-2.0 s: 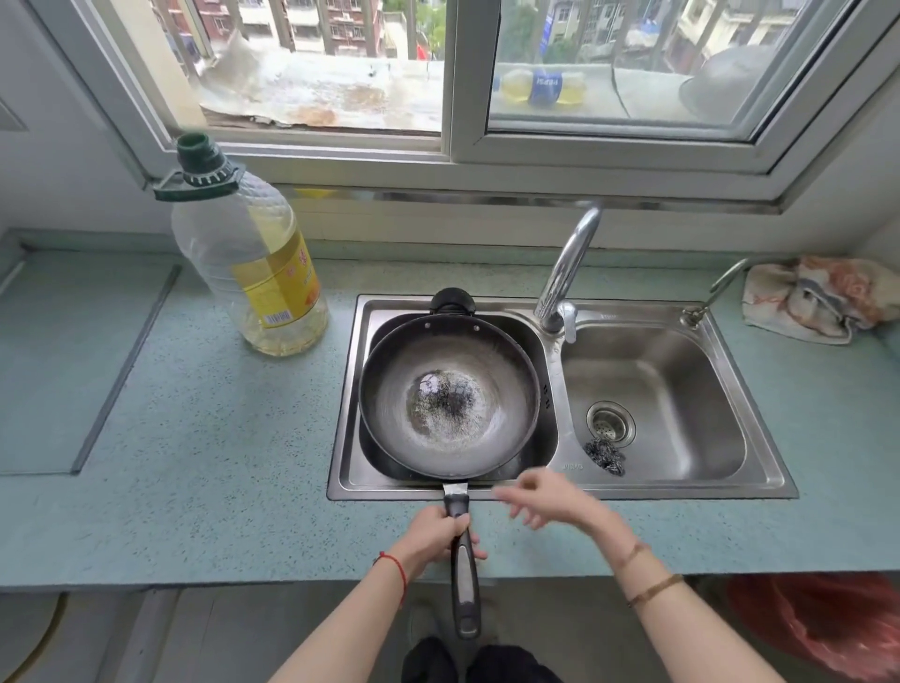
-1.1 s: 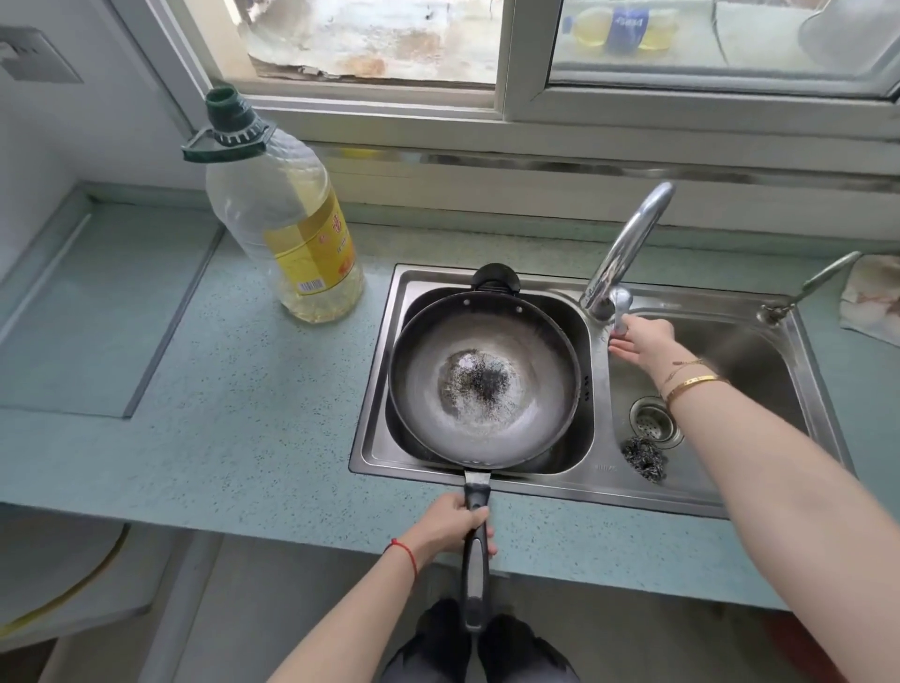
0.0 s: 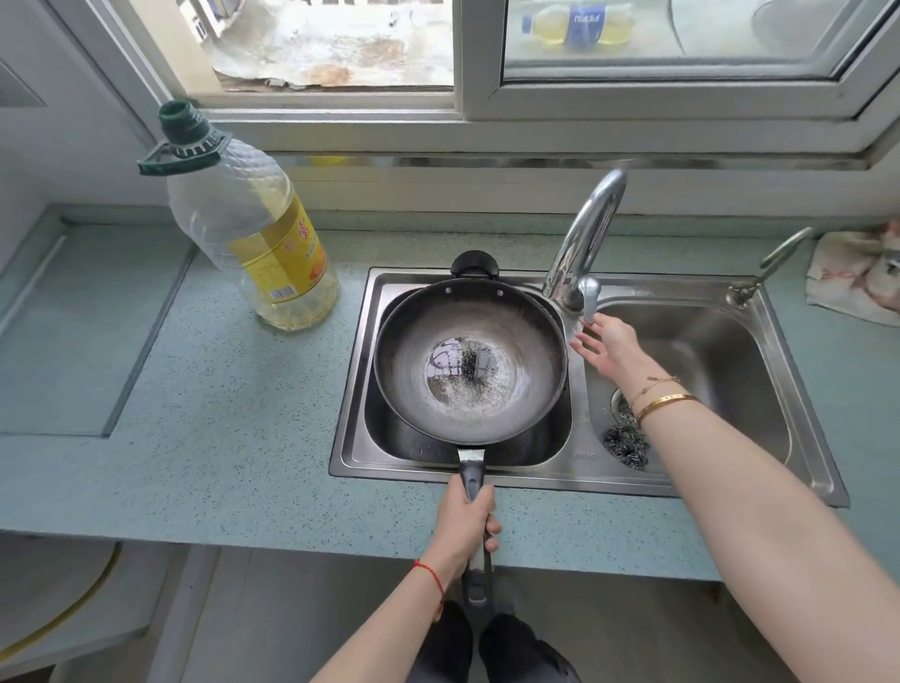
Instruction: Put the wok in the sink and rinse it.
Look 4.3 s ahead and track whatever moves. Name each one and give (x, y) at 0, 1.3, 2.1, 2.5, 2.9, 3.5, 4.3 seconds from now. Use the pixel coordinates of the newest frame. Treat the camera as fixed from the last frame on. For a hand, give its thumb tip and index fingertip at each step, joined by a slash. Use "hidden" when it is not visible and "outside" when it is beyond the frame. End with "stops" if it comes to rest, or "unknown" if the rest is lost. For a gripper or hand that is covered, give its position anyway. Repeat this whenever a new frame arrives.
black wok with long handle: (470, 362) (473, 363) (465, 378) (441, 368) (433, 359) (439, 366) (441, 361)
left hand: (492, 491)/(482, 491) (493, 495)/(485, 496) (469, 515)/(454, 521) (447, 517)/(433, 526) (451, 508)/(435, 516) (419, 512)/(407, 519) (389, 495)/(394, 477)
right hand: (591, 321)/(585, 317) (602, 338)/(594, 307) (586, 366)/(582, 366) (558, 400)/(553, 403) (563, 382)/(548, 407) (575, 384)/(560, 403) (582, 383)/(567, 408)

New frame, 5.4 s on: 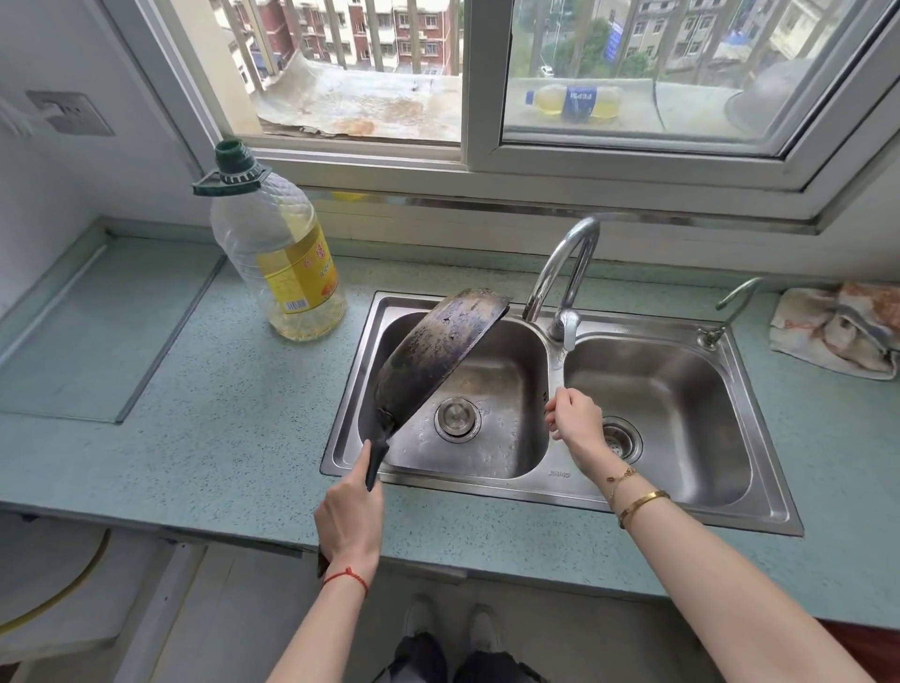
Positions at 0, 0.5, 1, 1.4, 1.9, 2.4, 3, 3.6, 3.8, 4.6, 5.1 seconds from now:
black wok with long handle: (436, 355) (450, 362) (451, 360) (449, 360) (467, 375) (488, 387) stops
left hand: (374, 478)/(371, 442) (378, 485)/(373, 445) (388, 483)/(381, 453) (387, 471)/(379, 446) (432, 481)/(415, 513) (451, 507)/(441, 519) (459, 512)/(453, 522) (451, 512)/(444, 523) stops
right hand: (561, 396)/(546, 414) (587, 372)/(574, 378) (524, 360)/(507, 378) (483, 367)/(484, 366) (512, 389)/(507, 386) (550, 420)/(545, 413) (596, 333)/(589, 336) (575, 326)/(564, 337) (575, 328)/(566, 337) (587, 328)/(577, 342) (587, 323)/(575, 337)

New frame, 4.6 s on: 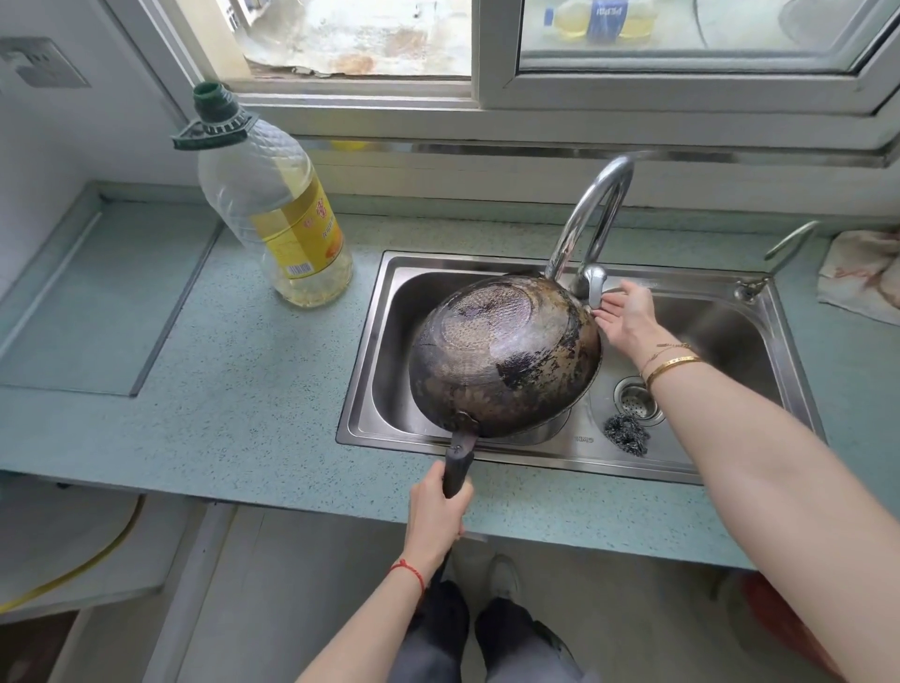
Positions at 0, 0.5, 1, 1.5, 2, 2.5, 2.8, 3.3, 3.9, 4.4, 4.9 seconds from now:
black wok with long handle: (505, 355) (507, 354) (506, 353) (488, 344) (442, 342) (424, 297) (435, 303) (447, 334) (444, 327) (430, 312) (419, 278)
left hand: (465, 482)/(458, 491) (470, 483)/(463, 494) (472, 483)/(466, 494) (459, 475)/(450, 487) (435, 477)/(423, 485) (435, 431)/(408, 453) (460, 433)/(426, 448) (472, 458)/(441, 463) (467, 454)/(442, 471) (444, 466)/(418, 482) (420, 453)/(426, 460)
right hand: (615, 285)/(603, 300) (616, 279)/(601, 294) (618, 277)/(593, 298) (631, 292)/(615, 306) (583, 339)/(556, 359) (460, 430)/(448, 450) (455, 380)/(437, 407) (434, 421)/(427, 426) (434, 424)/(432, 421) (413, 420)/(398, 425) (370, 426)/(376, 415)

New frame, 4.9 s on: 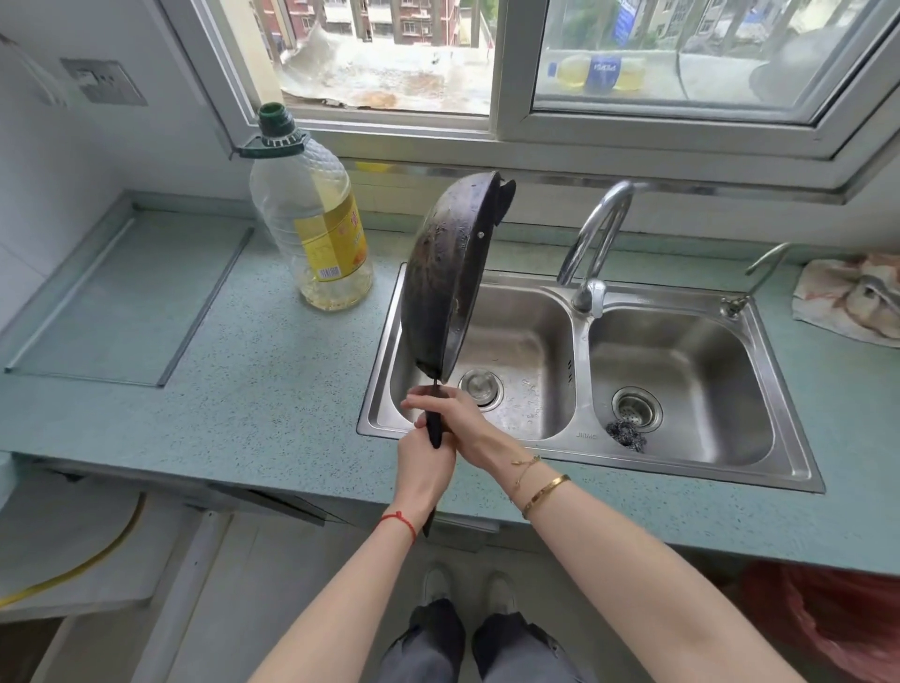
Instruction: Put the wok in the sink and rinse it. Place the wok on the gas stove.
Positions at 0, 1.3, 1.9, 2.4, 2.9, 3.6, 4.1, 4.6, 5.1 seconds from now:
black wok with long handle: (450, 276) (476, 240) (472, 269) (473, 239) (478, 216) (454, 242) (422, 256) (324, 305) outside
left hand: (444, 435)/(450, 441) (440, 404)/(442, 407) (443, 424)/(447, 430) (442, 414)/(447, 416) (447, 410)/(453, 420) (452, 423)/(442, 439) (435, 438)/(420, 453) (425, 497)/(418, 531) outside
right hand: (403, 405)/(406, 397) (407, 378)/(400, 368) (411, 397)/(407, 387) (411, 388)/(404, 374) (414, 383)/(406, 363) (415, 392)/(419, 388) (394, 402)/(404, 404) (362, 486)/(379, 476) outside

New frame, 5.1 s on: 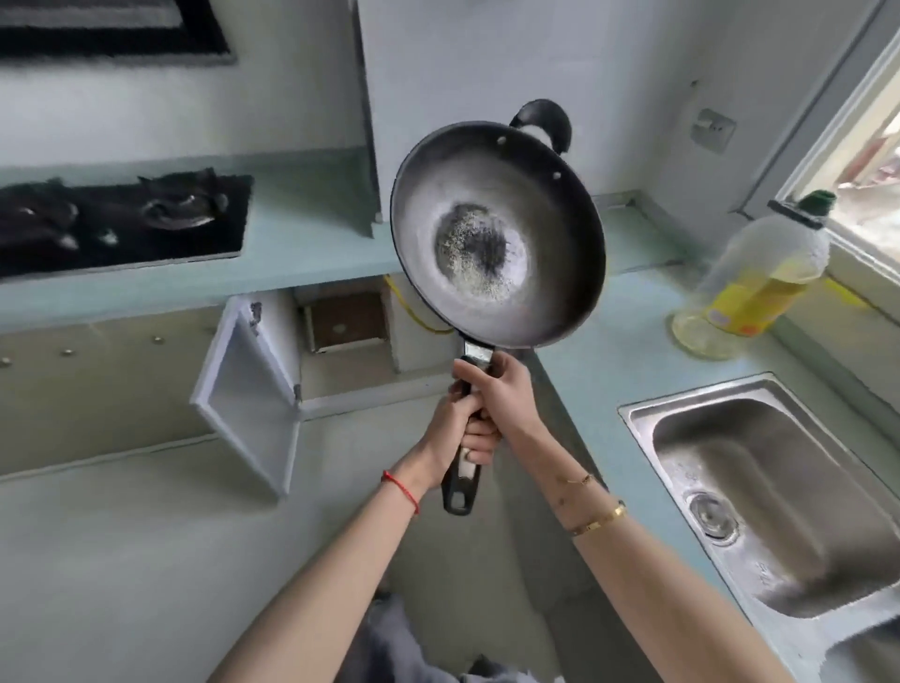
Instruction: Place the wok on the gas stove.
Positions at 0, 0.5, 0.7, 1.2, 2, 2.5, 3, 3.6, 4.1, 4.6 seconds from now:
black wok with long handle: (498, 235) (163, 212) (60, 201) (1, 178) (59, 99) (112, 117) (124, 129) (128, 137) stops
left hand: (488, 391)/(472, 418) (208, 353)/(183, 380) (125, 343)/(85, 369) (60, 293)/(17, 306) (95, 178)/(69, 177) (134, 178)/(112, 175) (143, 185)/(120, 178) (144, 193)/(123, 188) (144, 194)/(124, 191) (145, 192)/(131, 190)
right hand: (453, 366)/(469, 379) (162, 337)/(187, 346) (71, 326)/(82, 337) (26, 282)/(28, 290) (79, 170)/(77, 174) (124, 176)/(121, 178) (137, 186)/(135, 189) (137, 193)/(135, 195) (136, 194)/(137, 199) (133, 190)/(140, 201)

